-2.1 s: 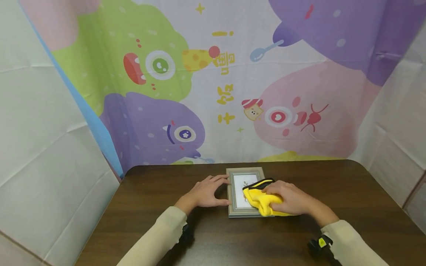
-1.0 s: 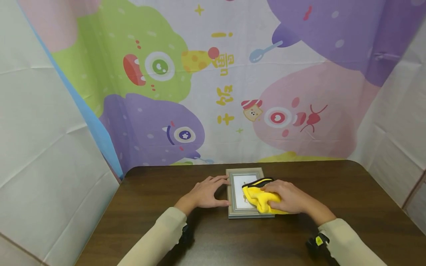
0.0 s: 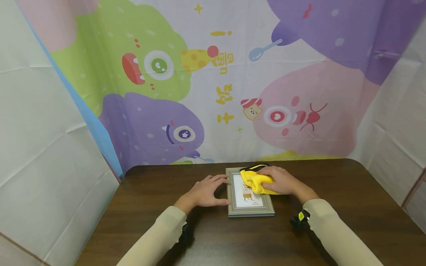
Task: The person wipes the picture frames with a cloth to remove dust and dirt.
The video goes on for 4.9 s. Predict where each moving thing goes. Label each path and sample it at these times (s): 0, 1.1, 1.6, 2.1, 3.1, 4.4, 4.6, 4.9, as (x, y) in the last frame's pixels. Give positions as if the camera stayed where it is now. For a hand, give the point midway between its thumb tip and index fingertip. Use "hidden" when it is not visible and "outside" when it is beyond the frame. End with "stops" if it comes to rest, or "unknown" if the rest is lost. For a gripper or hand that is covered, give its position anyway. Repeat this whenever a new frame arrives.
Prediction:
yellow cloth with black trim: (257, 181) (264, 201) (264, 201) (266, 199) (283, 182) (278, 181) stops
right hand: (255, 178) (260, 198) (262, 199) (263, 196) (275, 172) (267, 167) stops

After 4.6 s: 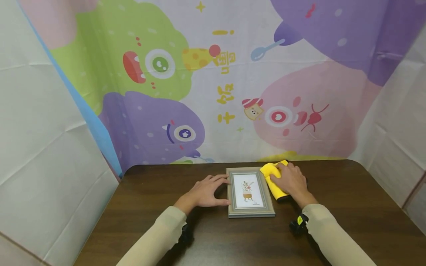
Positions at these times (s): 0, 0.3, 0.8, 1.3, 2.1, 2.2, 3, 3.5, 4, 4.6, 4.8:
yellow cloth with black trim: (279, 181) (279, 180) (279, 180) (281, 187) (284, 198) (284, 198) (277, 184) (274, 177) (275, 179) (280, 188) (282, 193)
right hand: (268, 169) (268, 170) (267, 172) (269, 179) (271, 187) (271, 187) (267, 172) (265, 168) (266, 169) (269, 179) (270, 183)

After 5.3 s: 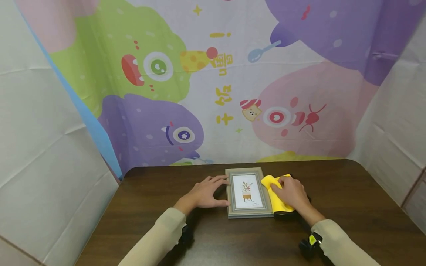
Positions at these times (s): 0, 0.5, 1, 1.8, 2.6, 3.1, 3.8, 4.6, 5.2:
yellow cloth with black trim: (282, 194) (277, 184) (275, 179) (276, 180) (282, 187) (277, 201) (267, 212) (263, 214) (247, 214)
right hand: (269, 184) (267, 174) (266, 169) (268, 171) (270, 176) (264, 192) (260, 212) (251, 213) (235, 215)

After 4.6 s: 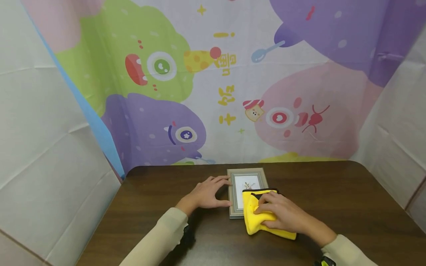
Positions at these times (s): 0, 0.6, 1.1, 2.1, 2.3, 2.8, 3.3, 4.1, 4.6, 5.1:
yellow cloth with black trim: (265, 214) (249, 214) (253, 215) (264, 215) (259, 215) (248, 215) (256, 215) (264, 213) stops
right hand: (253, 214) (237, 215) (242, 216) (253, 216) (248, 216) (236, 217) (246, 216) (258, 211) (258, 211) (254, 210)

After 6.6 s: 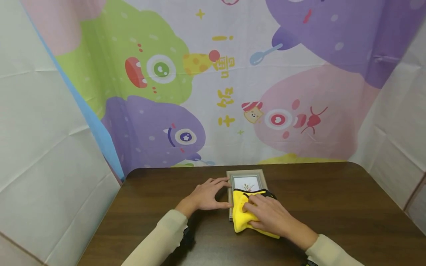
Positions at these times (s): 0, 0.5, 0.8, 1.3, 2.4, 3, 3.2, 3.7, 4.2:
yellow cloth with black trim: (252, 212) (263, 211) (263, 212) (255, 212) (249, 212) (258, 213) (258, 213) (268, 203) hidden
right hand: (243, 213) (255, 212) (254, 212) (245, 213) (241, 213) (251, 213) (252, 212) (262, 199) unknown

